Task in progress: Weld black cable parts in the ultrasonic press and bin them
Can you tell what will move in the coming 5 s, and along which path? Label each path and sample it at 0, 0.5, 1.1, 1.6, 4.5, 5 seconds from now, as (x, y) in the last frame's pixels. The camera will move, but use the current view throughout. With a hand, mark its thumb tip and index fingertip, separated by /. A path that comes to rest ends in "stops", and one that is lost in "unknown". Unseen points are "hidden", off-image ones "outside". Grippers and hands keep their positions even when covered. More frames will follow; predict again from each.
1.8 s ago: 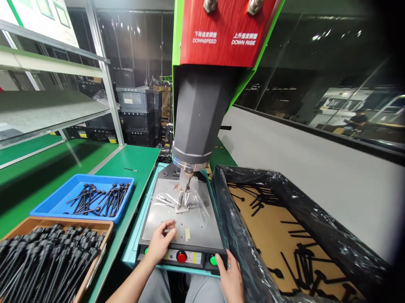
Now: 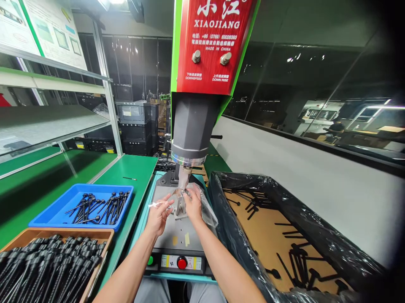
black cable part: (184, 198) (193, 234) (190, 255) (177, 252) hidden hidden
left hand: (169, 202)/(167, 204) (162, 214)/(161, 213) (182, 255)/(180, 249) (177, 248)/(173, 242) unknown
right hand: (186, 194)/(185, 189) (201, 227)/(199, 223) (188, 257)/(191, 247) (178, 263)/(174, 256) unknown

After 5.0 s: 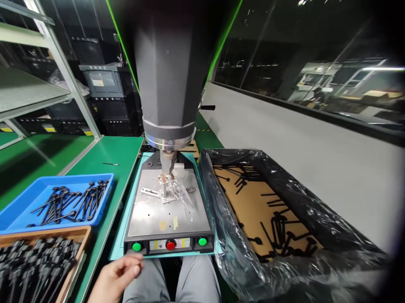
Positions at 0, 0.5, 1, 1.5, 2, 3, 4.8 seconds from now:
clear plastic film: (177, 189) (177, 189) (177, 189) (177, 189) (177, 189) (164, 195) (169, 190)
black cable part: hidden (232, 301) (173, 271) (175, 266) (171, 262) (163, 233) hidden
small black cap: (139, 267) (178, 258) (172, 260) (176, 254) (169, 235) hidden hidden
left hand: (142, 272)/(135, 273) (179, 259)/(173, 257) (171, 269)/(167, 261) (173, 262)/(175, 251) unknown

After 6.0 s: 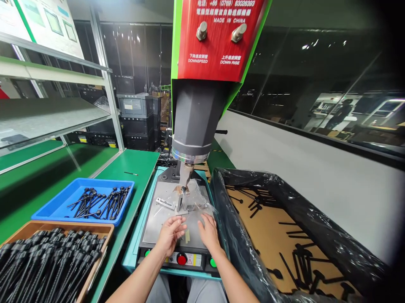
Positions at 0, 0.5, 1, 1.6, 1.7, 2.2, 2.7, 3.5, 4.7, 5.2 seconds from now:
black cable part: (180, 199) (180, 199) (180, 199) (180, 199) (180, 199) (180, 199) (180, 199) (180, 200) (200, 284) (199, 283)
left hand: (182, 220)/(181, 219) (145, 255)/(137, 244) (147, 254)/(141, 244) (159, 238)/(153, 229) (164, 229)/(157, 221) (170, 223)/(170, 217) (171, 217)/(171, 214) (172, 215)/(170, 203) unknown
right hand: (201, 221)/(200, 215) (217, 259)/(222, 245) (217, 262)/(223, 247) (217, 263)/(225, 247) (217, 263)/(224, 247) (220, 254)/(220, 248) (172, 222)/(170, 211) (183, 190)/(183, 186) (195, 251)/(191, 255) (192, 252)/(189, 256)

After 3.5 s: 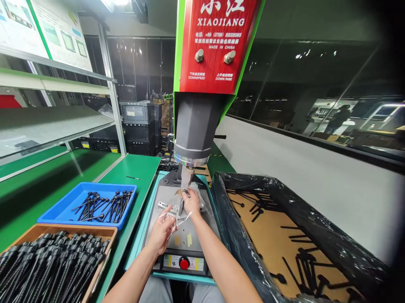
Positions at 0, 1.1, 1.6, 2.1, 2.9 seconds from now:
black cable part: (182, 203) (203, 286) (202, 285) (203, 250) (178, 259)
right hand: (185, 193)/(184, 189) (197, 253)/(194, 257) (195, 254)/(192, 259) (198, 253)/(198, 241) (178, 262)/(174, 265)

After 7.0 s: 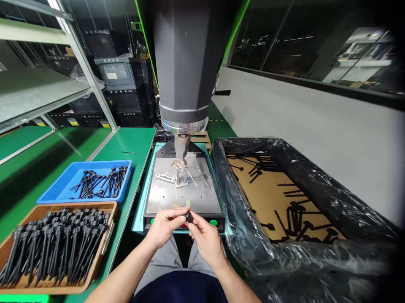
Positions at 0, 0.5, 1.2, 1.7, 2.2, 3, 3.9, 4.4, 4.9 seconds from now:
clear plastic film: (187, 172) (187, 172) (187, 172) (187, 172) (187, 172) (187, 172) (187, 172) (187, 172) (178, 179)
black cable part: (190, 221) (190, 221) (190, 220) (189, 222) (189, 223) (189, 224) (194, 243) (202, 222) (177, 202)
left hand: (186, 218)/(188, 211) (185, 215)/(186, 208) (186, 213)/(187, 207) (183, 215)/(184, 210) (184, 216)/(185, 212) (184, 220)/(187, 216) (185, 222)/(189, 215) (189, 200)/(190, 196) (165, 192)/(163, 191)
right hand: (190, 224)/(187, 211) (188, 221)/(185, 209) (188, 220)/(185, 211) (187, 223)/(184, 215) (187, 224)/(183, 215) (188, 226)/(185, 215) (188, 218)/(182, 215) (197, 197)/(197, 194) (177, 187)/(176, 183)

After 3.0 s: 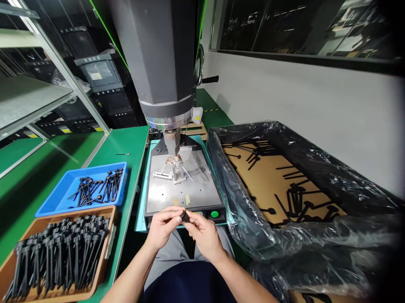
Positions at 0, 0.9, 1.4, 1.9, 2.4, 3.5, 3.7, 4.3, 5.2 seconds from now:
clear plastic film: (182, 167) (182, 167) (182, 167) (173, 176) (167, 172) (164, 172) (167, 171) (183, 161) (180, 168)
black cable part: (187, 221) (194, 240) (201, 217) (175, 200) (173, 171) stops
left hand: (181, 218)/(184, 213) (183, 220)/(187, 212) (187, 197)/(188, 192) (162, 191)/(159, 191) (156, 183)/(155, 184) (155, 183)/(155, 183) (155, 182)/(154, 183) (155, 176)/(152, 180) (154, 182)/(152, 181)
right hand: (186, 223)/(183, 212) (186, 216)/(180, 212) (195, 193)/(195, 189) (173, 185)/(172, 181) (175, 167)/(177, 161) (174, 162)/(176, 158) (185, 162)/(183, 159) (192, 163)/(192, 156) (193, 183)/(193, 173)

